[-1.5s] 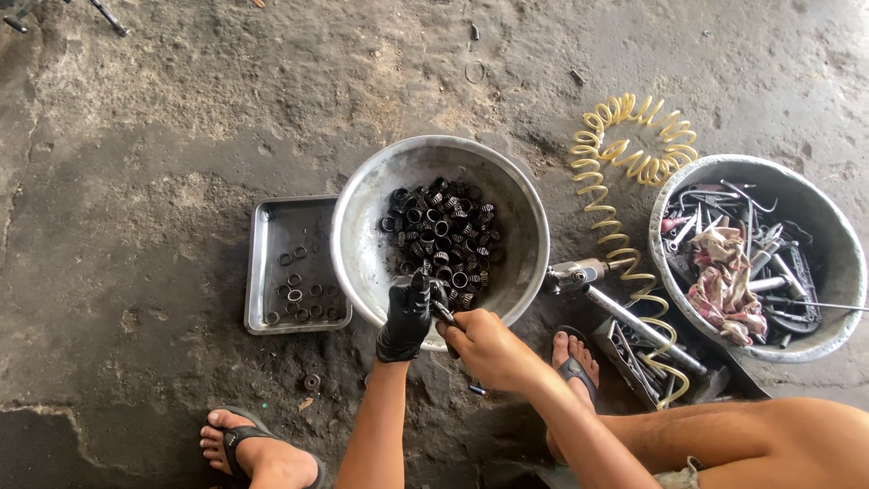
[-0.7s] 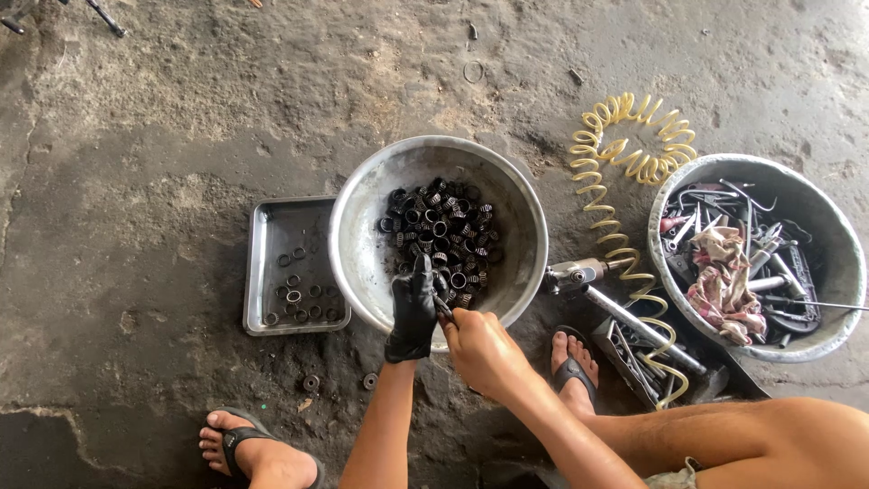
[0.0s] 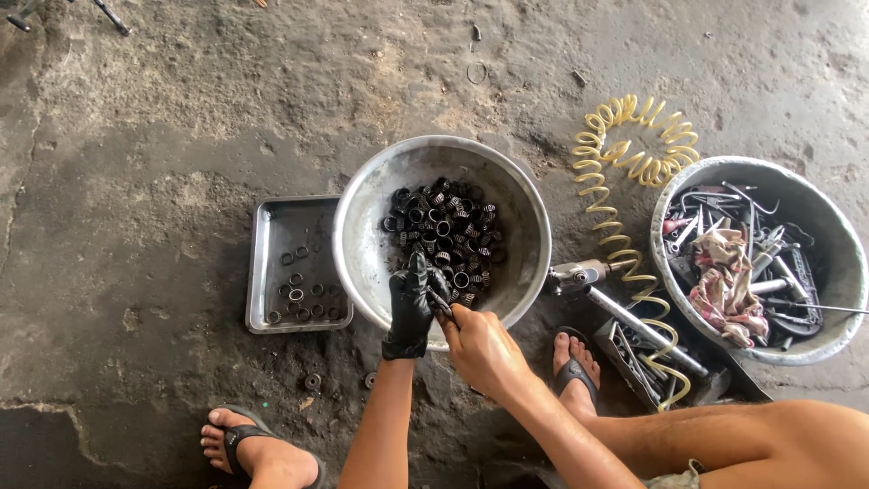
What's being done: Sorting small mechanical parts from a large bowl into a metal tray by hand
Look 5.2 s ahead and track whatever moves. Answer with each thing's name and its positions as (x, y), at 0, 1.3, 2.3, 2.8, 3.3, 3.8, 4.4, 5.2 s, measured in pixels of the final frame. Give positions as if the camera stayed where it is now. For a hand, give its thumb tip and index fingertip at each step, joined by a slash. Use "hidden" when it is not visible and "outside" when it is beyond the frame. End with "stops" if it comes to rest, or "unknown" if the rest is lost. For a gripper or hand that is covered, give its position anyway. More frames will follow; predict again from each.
left hand: (430, 276)/(424, 268) (417, 266)/(435, 291) (418, 278)/(419, 277) (406, 264)/(430, 292) (415, 272)/(431, 290) (409, 252)/(434, 267) (412, 258)/(435, 277) (420, 259)/(437, 284)

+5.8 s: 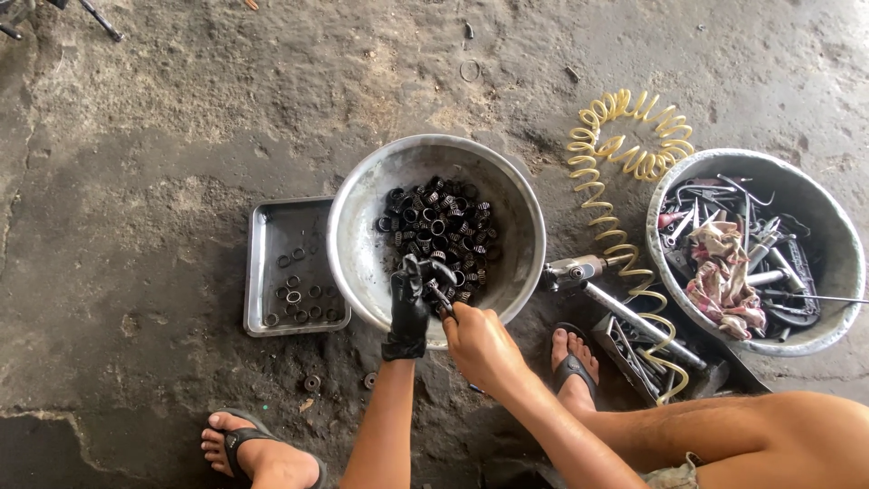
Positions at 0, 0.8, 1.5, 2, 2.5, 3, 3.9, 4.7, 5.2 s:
metal pliers: (443, 300) (439, 305) (436, 307) (437, 305) (437, 304) (437, 302) (448, 295) (474, 277) (491, 273)
small dark needle bearing: (429, 281) (427, 287) (423, 288) (423, 286) (425, 285) (424, 283) (437, 275) (429, 271) (450, 279)
left hand: (418, 262)/(443, 277) (426, 276)/(409, 264) (413, 262)/(435, 291) (423, 289)/(414, 275) (409, 260)/(435, 286) (419, 280)/(416, 262) (432, 285)/(424, 267) (444, 280)/(426, 256) (458, 284)/(454, 278)
right hand: (448, 319)/(450, 336) (443, 322)/(445, 345) (440, 323)/(443, 349) (445, 320)/(449, 337) (443, 321)/(447, 343) (439, 320)/(445, 346) (442, 306)/(444, 335) (459, 287)/(459, 305) (464, 280)/(460, 275)

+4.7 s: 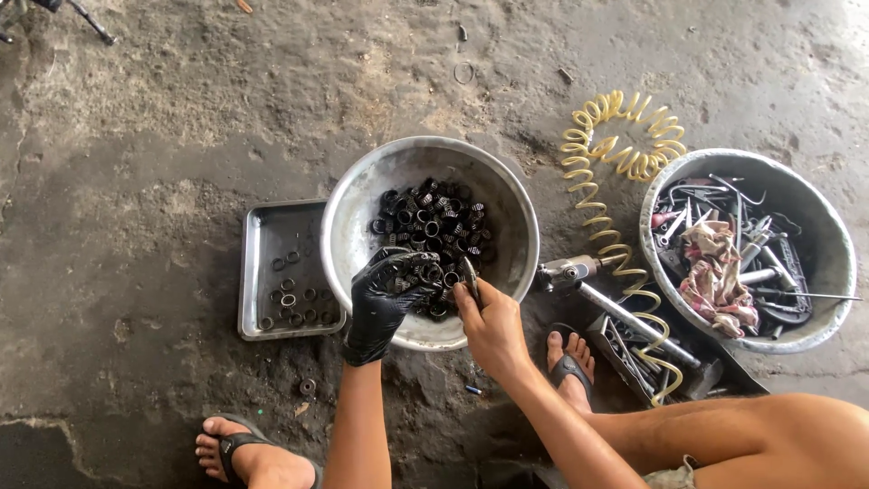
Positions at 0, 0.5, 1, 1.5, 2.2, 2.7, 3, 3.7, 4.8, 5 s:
metal pliers: (471, 278) (488, 274) (491, 275) (450, 290) (444, 294) (441, 297) (440, 295) (437, 305) stops
small dark needle bearing: (426, 273) (448, 280) (451, 271) (434, 275) (425, 279) (422, 283) (424, 283) (421, 293) stops
left hand: (441, 282)/(423, 259) (456, 285)/(452, 279) (450, 302)/(448, 269) (440, 289)/(432, 264) (425, 287)/(431, 267) (423, 290)/(422, 269) (428, 291)/(425, 269) (430, 299)/(431, 277) (420, 303)/(432, 285) (417, 304)/(434, 285)
right hand: (457, 289)/(457, 306) (462, 282)/(457, 277) (457, 283)/(461, 281) (455, 298)/(457, 303) (449, 311)/(458, 326) (441, 315)/(454, 322) (443, 315)/(456, 322) (443, 322)/(456, 335) (452, 321)/(469, 332) (458, 324)/(470, 332)

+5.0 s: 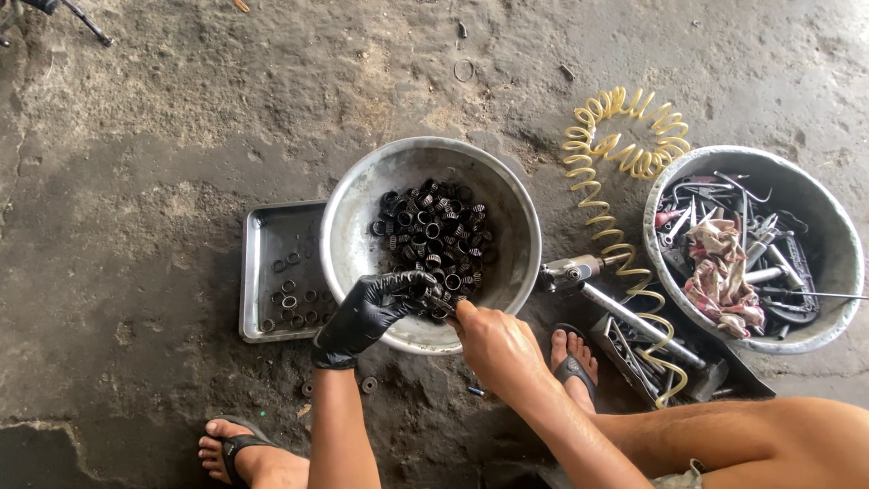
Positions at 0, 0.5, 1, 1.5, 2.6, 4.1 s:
metal pliers: (443, 307) (438, 308) (442, 307) (447, 301) (478, 286) (477, 277)
small dark needle bearing: (426, 295) (423, 296) (427, 294) (411, 285) (307, 262) hidden
left hand: (416, 306)/(433, 286) (417, 306)/(429, 286) (420, 306)/(432, 285) (418, 300)/(416, 266) (337, 253)/(317, 245) (418, 269)/(402, 259)
right hand: (457, 325)/(469, 333) (445, 323)/(462, 334) (451, 324)/(466, 336) (455, 319)/(471, 330) (478, 304)/(491, 321) (470, 286)/(473, 312)

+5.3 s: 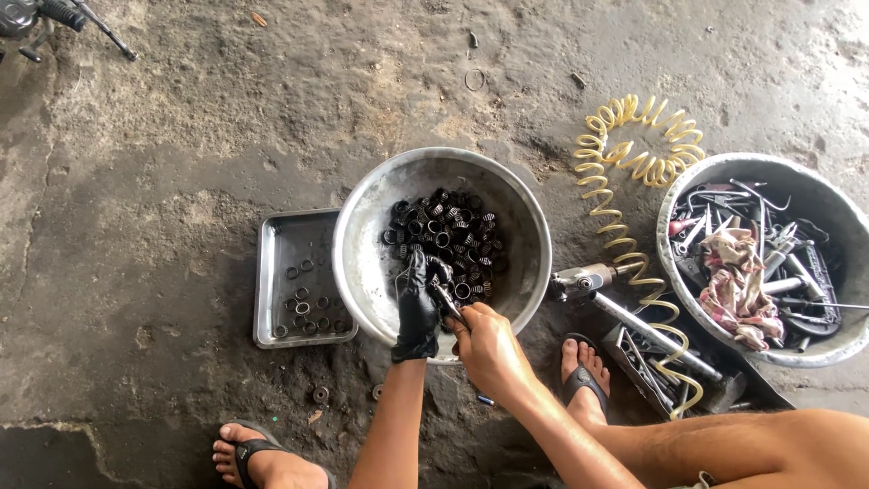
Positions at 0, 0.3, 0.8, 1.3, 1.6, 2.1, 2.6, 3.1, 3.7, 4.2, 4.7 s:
metal pliers: (448, 303) (444, 304) (446, 306) (446, 307) (444, 306) (440, 311) (444, 310) (436, 313) stops
small dark needle bearing: (434, 281) (429, 282) (433, 286) (432, 286) (431, 287) (427, 293) (431, 291) (421, 294) stops
left hand: (431, 259)/(454, 258) (433, 259)/(455, 260) (432, 261)/(452, 264) (428, 265)/(449, 270) (423, 264)/(445, 269) (413, 267)/(432, 295) (411, 269)/(433, 294) (403, 269)/(423, 289) (407, 269)/(430, 298) (400, 271)/(418, 295) (428, 292)/(417, 273)
right hand: (454, 324)/(461, 337) (456, 330)/(461, 339) (457, 332)/(462, 331) (457, 331)/(461, 335) (456, 329)/(464, 332) (452, 332)/(461, 340) (451, 331)/(459, 344) (442, 333)/(454, 350) (443, 331)/(455, 356) stops

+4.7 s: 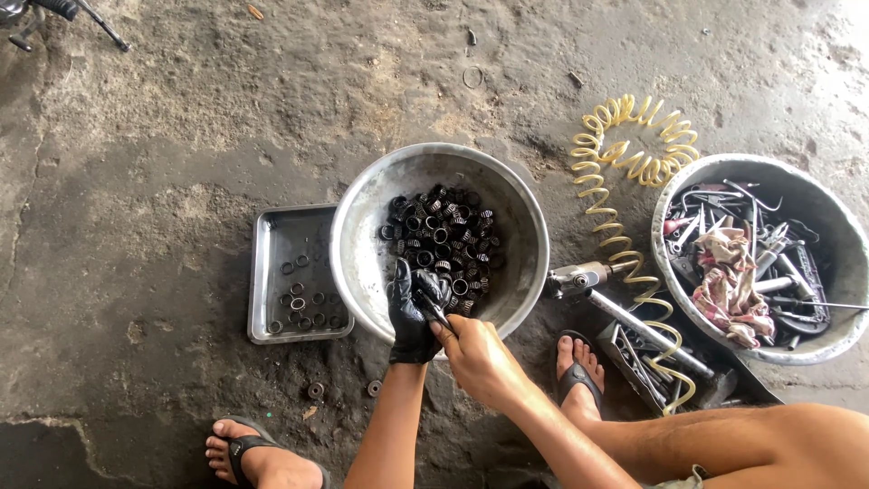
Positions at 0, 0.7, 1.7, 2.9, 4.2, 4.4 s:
left hand: (427, 289)/(416, 270) (407, 266)/(433, 276) (413, 274)/(430, 278) (405, 273)/(414, 278) (416, 265)/(436, 292) (407, 265)/(426, 287)
right hand: (438, 328)/(448, 356) (451, 327)/(460, 340) (449, 329)/(458, 343) (443, 326)/(452, 351) (450, 332)/(460, 352) (446, 331)/(457, 346)

